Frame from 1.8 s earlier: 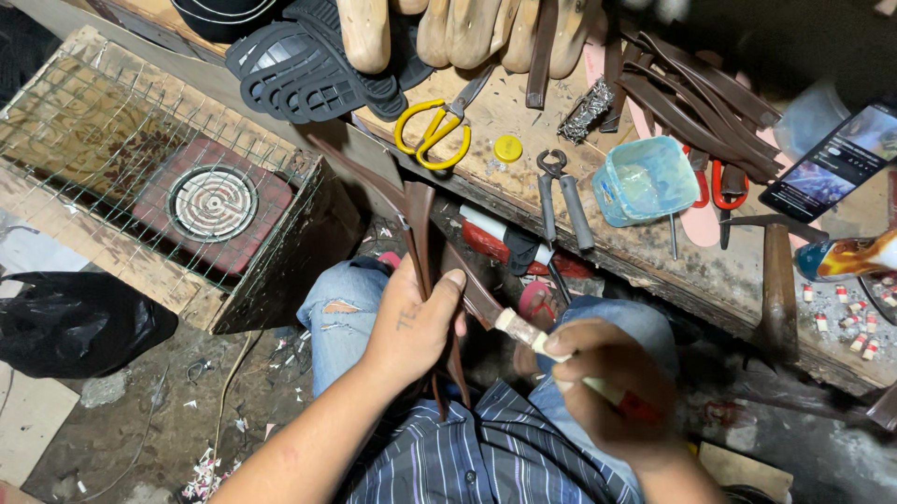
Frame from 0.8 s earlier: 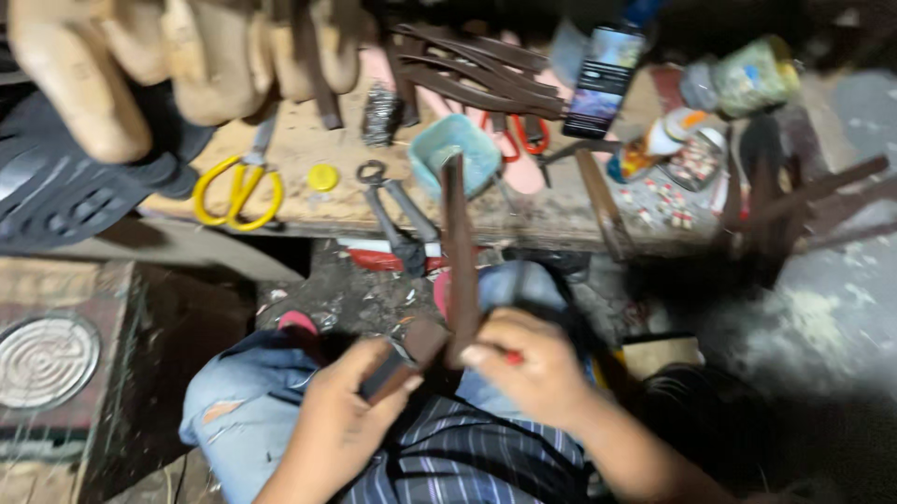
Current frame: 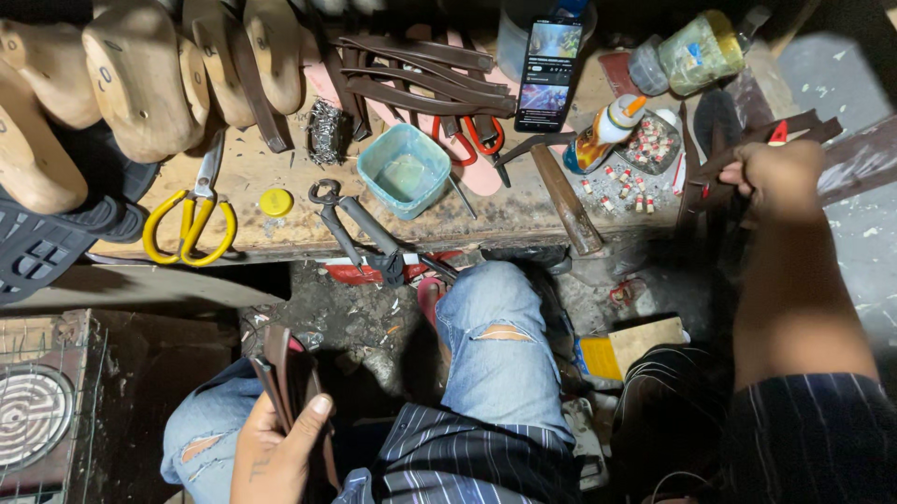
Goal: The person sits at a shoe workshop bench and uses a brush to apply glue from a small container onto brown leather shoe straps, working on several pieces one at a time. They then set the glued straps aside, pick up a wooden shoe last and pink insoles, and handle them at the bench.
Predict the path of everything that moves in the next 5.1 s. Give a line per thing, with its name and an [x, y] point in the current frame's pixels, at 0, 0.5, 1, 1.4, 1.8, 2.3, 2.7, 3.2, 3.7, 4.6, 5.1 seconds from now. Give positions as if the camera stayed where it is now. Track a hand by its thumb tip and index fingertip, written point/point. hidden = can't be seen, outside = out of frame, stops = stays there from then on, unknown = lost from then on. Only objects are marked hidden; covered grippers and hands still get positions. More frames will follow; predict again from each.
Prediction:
cream glue brush with red tip: [775, 143] [712, 124] [387, 163] [404, 196] [336, 328] [319, 345] [315, 403] [327, 390] [352, 420] [388, 383] [736, 221]
brown leather strap: hidden hidden [302, 422] [266, 441] [277, 449] [268, 455] [260, 390] [123, 383] [100, 388] [291, 320] [710, 173]
brown leather strap with black backing: [280, 392] [241, 396] [260, 421] [218, 413] [249, 413] [238, 416] [186, 413] [170, 402] [153, 414] [336, 405] [306, 375]
left hand: [321, 402]/[318, 380] [288, 397]/[292, 380] [300, 424]/[306, 401] [264, 417]/[276, 381] [285, 421]/[297, 391] [276, 419]/[285, 391] [250, 401]/[252, 393] [215, 397]/[210, 376] [191, 395]/[186, 388] [350, 408]/[342, 386] [340, 397]/[332, 377]
right hand: [731, 142]/[727, 148] [712, 107]/[681, 112] [383, 174]/[384, 156] [404, 178]/[404, 176] [332, 348]/[326, 327] [316, 356]/[311, 342] [305, 418]/[313, 400] [311, 406]/[288, 378] [339, 429]/[323, 428] [376, 391]/[371, 374] [694, 218]/[700, 223]

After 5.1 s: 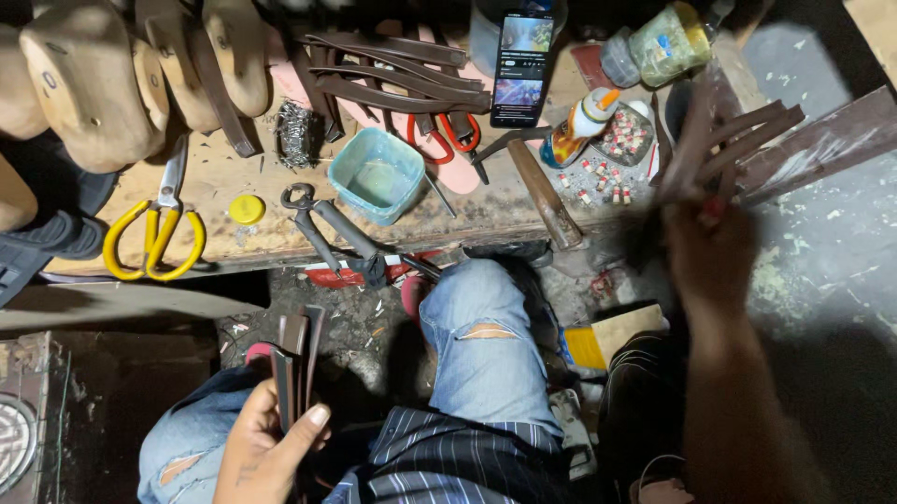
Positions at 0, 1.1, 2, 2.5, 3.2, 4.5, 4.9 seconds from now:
cream glue brush with red tip: [711, 211] [654, 168] [351, 175] [366, 250] [334, 351] [357, 166] [359, 159]
brown leather strap: hidden hidden outside [268, 479] [260, 479] [215, 465] [241, 426]
brown leather strap with black backing: [286, 389] [246, 383] [221, 434] [201, 419] [176, 430] [80, 471] outside
left hand: [323, 410]/[314, 389] [284, 399]/[281, 381] [240, 439]/[246, 391] [248, 437]/[261, 387] [225, 461]/[257, 391] [126, 441]/[144, 428] outside/[281, 491]
right hand: [670, 211]/[676, 215] [654, 170]/[638, 166] [347, 185]/[348, 174] [351, 251]/[346, 253] [312, 365]/[307, 349] [348, 183]/[354, 167] [344, 181]/[353, 167]

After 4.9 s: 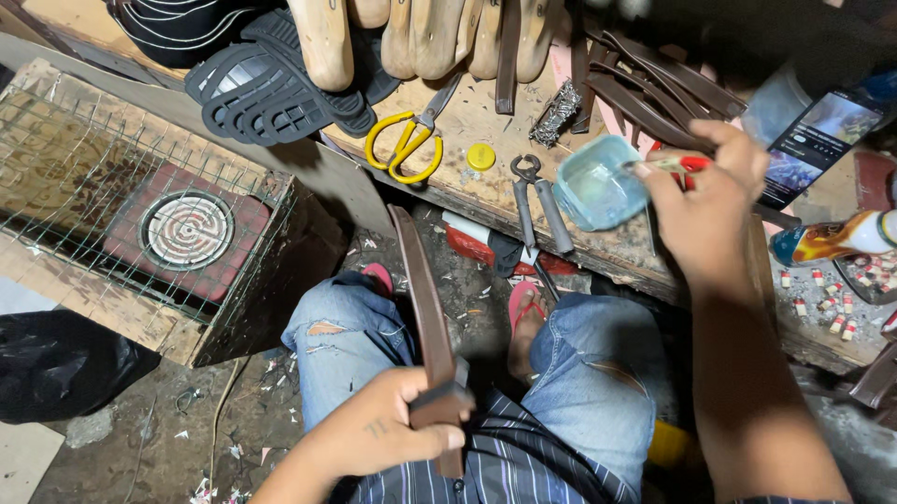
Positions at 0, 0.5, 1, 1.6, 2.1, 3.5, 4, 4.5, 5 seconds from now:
cream glue brush with red tip: [663, 165] [597, 341] [558, 337] [548, 371] [606, 411] outside [734, 385] [596, 347] [600, 366]
brown leather strap: [432, 329] [362, 253] [370, 247] [370, 255] [470, 292] outside hidden hidden hidden
brown leather strap: hidden hidden hidden hidden hidden [528, 387] [522, 391] [476, 394] [466, 401]
brown leather strap with black backing: [440, 406] [408, 278] [429, 291] [427, 280] [555, 389] [511, 362] [511, 340] [479, 344] [473, 328]
left hand: [453, 427]/[460, 401] [451, 303]/[442, 293] [459, 312]/[456, 301] [459, 306]/[455, 297] [561, 407]/[556, 385] [528, 387]/[525, 371] [526, 376]/[530, 353] [486, 384]/[499, 362] [483, 366]/[500, 346]
right hand: [635, 178]/[648, 170] [572, 342]/[571, 326] [538, 345]/[540, 330] [522, 375]/[524, 359] [612, 416]/[608, 391] outside [725, 385]/[722, 360] [571, 357]/[569, 342] [582, 360]/[585, 350]

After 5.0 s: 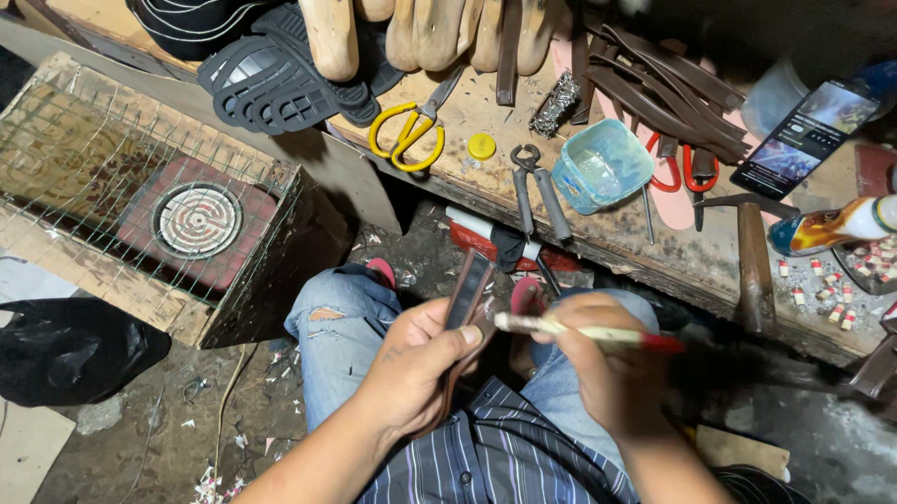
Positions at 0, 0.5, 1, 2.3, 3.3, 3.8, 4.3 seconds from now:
cream glue brush with red tip: [589, 333] [609, 321] [499, 332] [630, 145] [570, 300] [544, 334] [637, 389]
brown leather strap: [460, 367] [471, 343] [479, 324] [379, 273] [381, 235] [386, 231] [532, 274]
brown leather strap with black backing: [467, 298] [465, 304] [460, 309] [406, 296] [414, 254] [426, 254] [571, 361]
left hand: [476, 334]/[493, 316] [482, 338]/[494, 321] [474, 322]/[484, 313] [439, 320]/[437, 319] [450, 276]/[449, 272] [455, 274]/[453, 271] [585, 388]/[581, 366]
right hand: [571, 328]/[574, 318] [574, 314]/[571, 304] [493, 343]/[485, 330] [607, 156]/[621, 145] [549, 311]/[553, 299] [536, 338]/[537, 326] [605, 384]/[607, 371]

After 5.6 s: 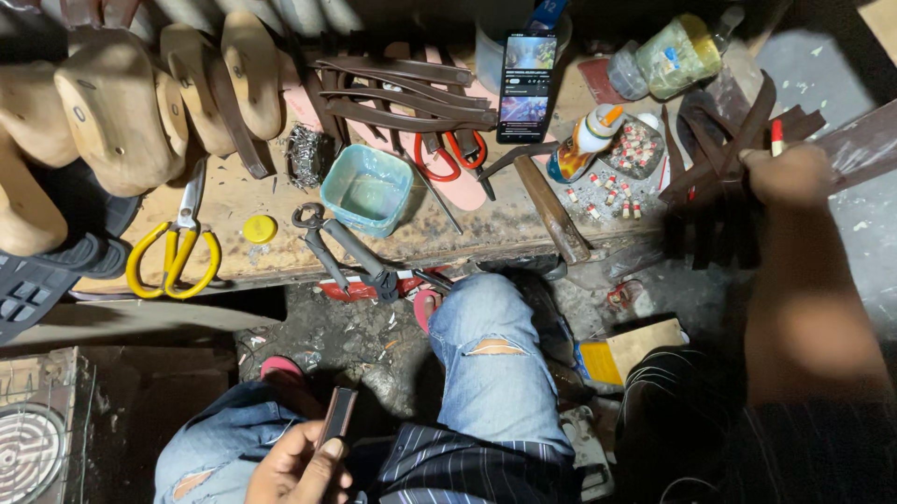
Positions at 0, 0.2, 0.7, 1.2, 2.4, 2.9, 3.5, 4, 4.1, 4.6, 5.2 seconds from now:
cream glue brush with red tip: [778, 140] [759, 118] [379, 173] [355, 175] [366, 314] [369, 323] [372, 321] [371, 292] [380, 297] [630, 437] [347, 397]
brown leather strap with black backing: [336, 423] [336, 421] [337, 424] [284, 420] [281, 434] [276, 475] [257, 493] outside outside [342, 332] [84, 492]
left hand: [337, 441]/[340, 430] [337, 440]/[342, 424] [333, 437]/[346, 426] [290, 431]/[296, 416] [300, 447]/[274, 406] [282, 450]/[313, 392] [256, 455]/[291, 390] [125, 471]/[162, 437] [200, 489]/[227, 465] [422, 382]/[434, 371] [187, 446]/[212, 434]
right hand: [733, 135]/[763, 149] [732, 132]/[736, 140] [377, 187]/[375, 171] [348, 189]/[351, 176] [373, 324]/[369, 297] [376, 335]/[366, 304] [371, 336]/[372, 314] [372, 298]/[365, 281] [382, 296]/[372, 289] [593, 430]/[603, 414] [342, 410]/[336, 405]

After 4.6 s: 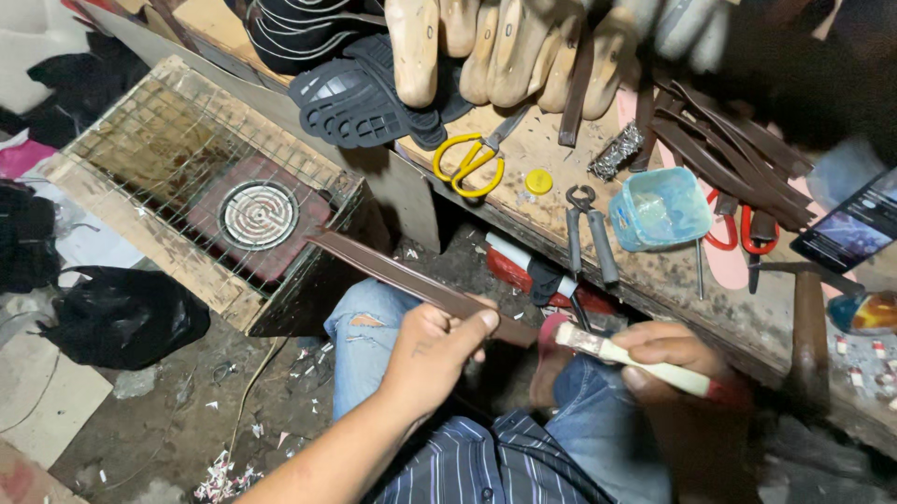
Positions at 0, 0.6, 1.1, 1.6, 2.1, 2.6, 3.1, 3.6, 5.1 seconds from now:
cream glue brush with red tip: [648, 365] [424, 337] [423, 345] [524, 342] [597, 372] [833, 209] [804, 180] [647, 196] [679, 84]
brown leather strap with black backing: [423, 287] [229, 390] [253, 376] [329, 344] [535, 369] [790, 184] [767, 173] hidden hidden
light blue plastic glue container: [660, 209] [660, 209] [660, 209] [660, 209] [660, 209] [660, 209] [660, 209] [660, 209] [642, 72]
left hand: [486, 328]/[493, 322] [304, 363]/[319, 358] [308, 356]/[330, 359] [428, 361]/[428, 364] [499, 392]/[486, 361] [329, 364]/[318, 361] [326, 362]/[315, 360] [302, 352]/[299, 352] [303, 330]/[295, 332]
right hand: [620, 362]/[629, 348] [418, 348]/[417, 342] [424, 359]/[420, 352] [513, 341]/[495, 332] [581, 364]/[585, 357] [805, 205]/[810, 212] [767, 179]/[785, 191] [632, 214]/[641, 191] [641, 82]/[653, 81]

